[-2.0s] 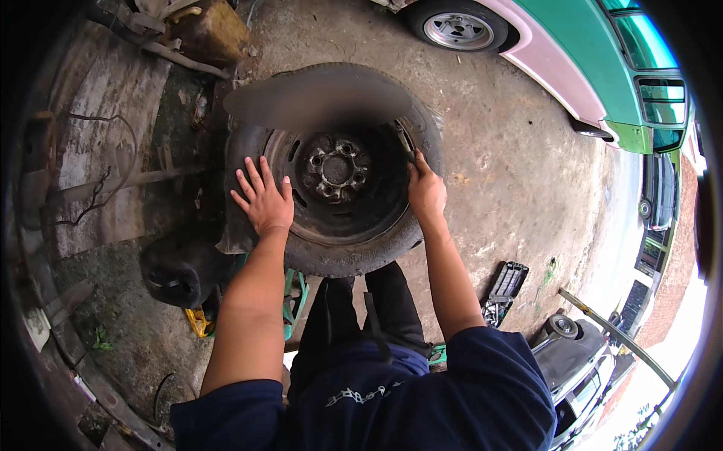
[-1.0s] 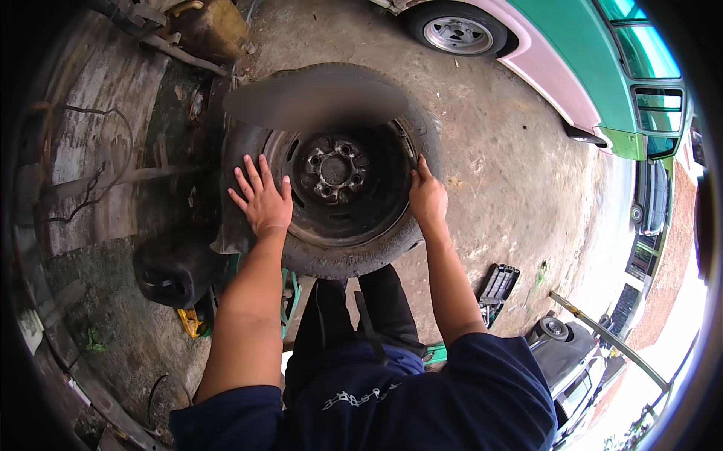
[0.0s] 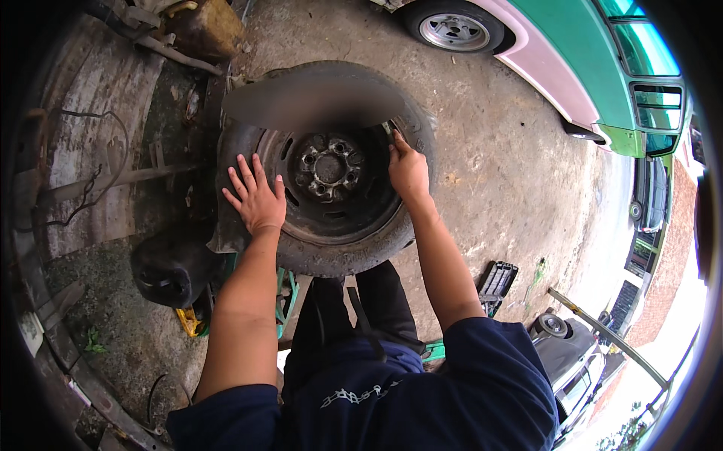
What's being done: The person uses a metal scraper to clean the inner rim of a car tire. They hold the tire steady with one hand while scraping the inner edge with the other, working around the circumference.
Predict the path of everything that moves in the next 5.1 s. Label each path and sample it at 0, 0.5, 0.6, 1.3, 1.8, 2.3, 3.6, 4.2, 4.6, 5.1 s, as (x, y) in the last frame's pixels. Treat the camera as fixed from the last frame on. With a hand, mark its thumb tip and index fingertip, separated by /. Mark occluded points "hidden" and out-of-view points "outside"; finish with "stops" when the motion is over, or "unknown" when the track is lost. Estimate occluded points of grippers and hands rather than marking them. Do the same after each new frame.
metal scraper with dark handle: (391, 134) (394, 138) (402, 149) (390, 137) (388, 139) (397, 147) (392, 142) (396, 142) stops

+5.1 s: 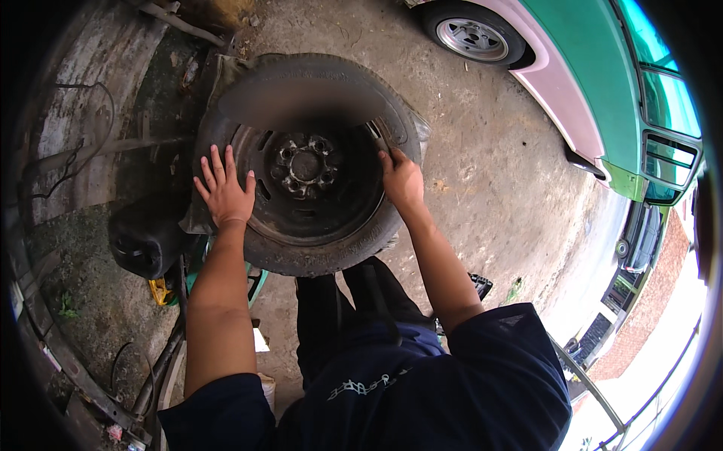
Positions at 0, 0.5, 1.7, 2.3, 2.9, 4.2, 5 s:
metal scraper with dark handle: (382, 143) (389, 151) (387, 144) (385, 151) (386, 152) (396, 203) (388, 204)
right hand: (387, 159)/(394, 156) (391, 159)/(399, 156) (390, 160)/(399, 155) (386, 160)/(394, 157) (389, 162)/(396, 161) (399, 215)/(407, 211) (390, 226)/(400, 205)

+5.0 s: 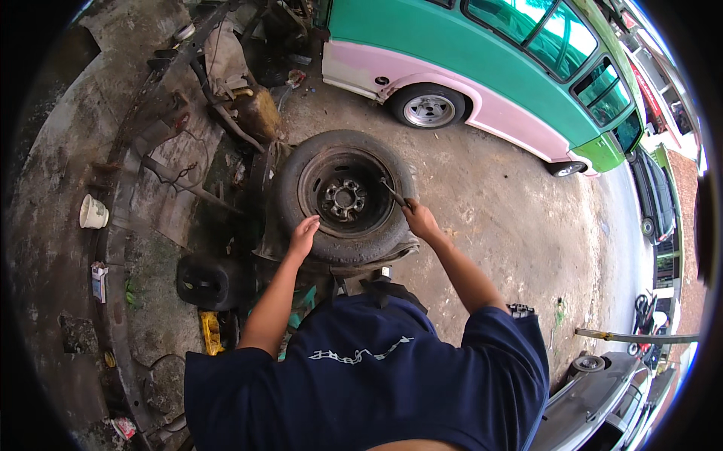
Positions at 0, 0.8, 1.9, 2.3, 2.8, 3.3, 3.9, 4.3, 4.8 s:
metal scraper with dark handle: (398, 197) (417, 205) (400, 197) (398, 196) (395, 191) (394, 193) (398, 204) (394, 200) (375, 170)
left hand: (317, 222)/(319, 216) (333, 228)/(334, 220) (338, 216)/(331, 209) (345, 228)/(337, 217) (343, 228)/(336, 218) (321, 215)/(312, 200) unknown
right hand: (403, 208)/(406, 199) (424, 217)/(424, 209) (406, 205)/(405, 194) (404, 209)/(403, 199) (399, 205)/(399, 195) (397, 204)/(398, 194) (398, 210)/(400, 202) (394, 207)/(395, 199) (380, 177)/(378, 167)

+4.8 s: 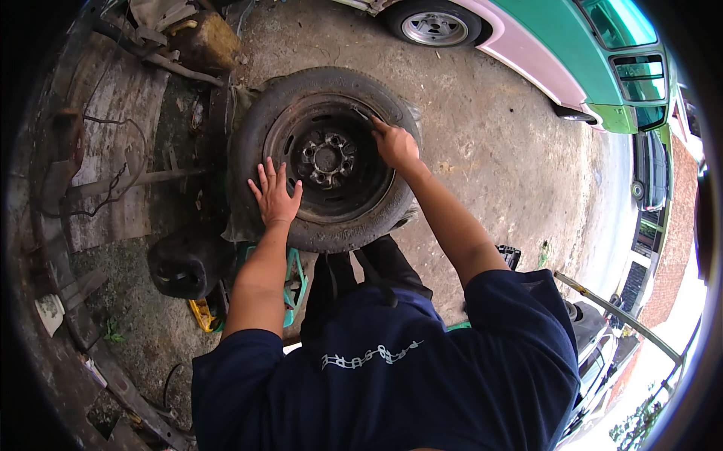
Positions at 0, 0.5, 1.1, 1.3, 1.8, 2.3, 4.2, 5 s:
metal scraper with dark handle: (369, 122) (384, 151) (392, 140) (387, 133) (396, 146) (393, 143) (401, 166) (398, 153)
right hand: (376, 134)/(373, 118) (393, 164)/(391, 149) (398, 157)/(395, 137) (395, 153)/(392, 135) (398, 152)/(406, 144) (396, 150)/(403, 159) (401, 170)/(407, 181) (398, 156)/(405, 165)

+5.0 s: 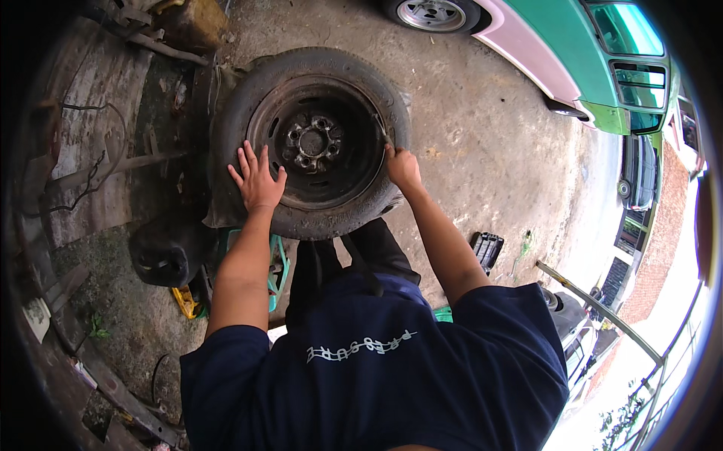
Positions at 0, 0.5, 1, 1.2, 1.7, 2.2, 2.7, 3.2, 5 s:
metal scraper with dark handle: (386, 139) (388, 147) (390, 157) (383, 127) (367, 105) (350, 94) (348, 92) (349, 90) (386, 118)
right hand: (386, 141)/(393, 151) (390, 154)/(396, 164) (392, 163)/(398, 173) (384, 132)/(391, 143) (370, 113)/(380, 122) (354, 101)/(367, 106) (354, 97)/(365, 100) (354, 94)/(362, 91) (408, 119)/(386, 107)

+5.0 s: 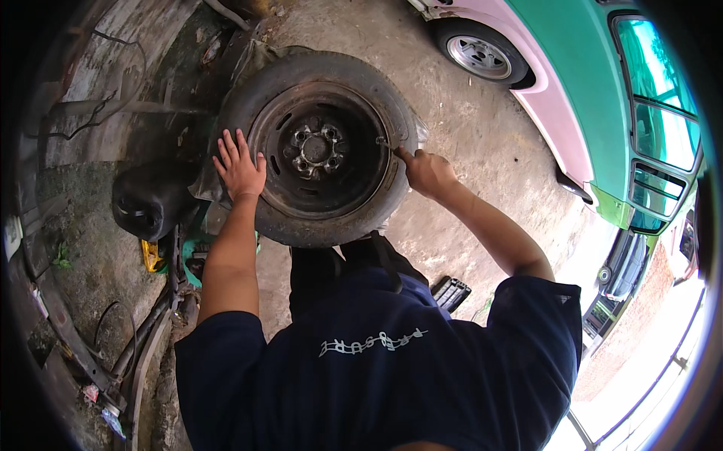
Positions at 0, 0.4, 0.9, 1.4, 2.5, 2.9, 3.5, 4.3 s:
metal scraper with dark handle: (395, 150) (392, 188) (380, 198) (371, 196) (389, 185) (378, 205) (380, 203) (393, 172)
left hand: (257, 153)/(237, 129) (259, 150)/(238, 127) (263, 145)/(245, 121) (274, 172)/(260, 142) unknown
right hand: (416, 158)/(399, 139) (406, 206)/(395, 184) (388, 220)/(383, 194) (378, 222)/(371, 195) (390, 204)/(391, 186) (380, 217)/(383, 200) (379, 216)/(384, 201) (390, 190)/(397, 175)

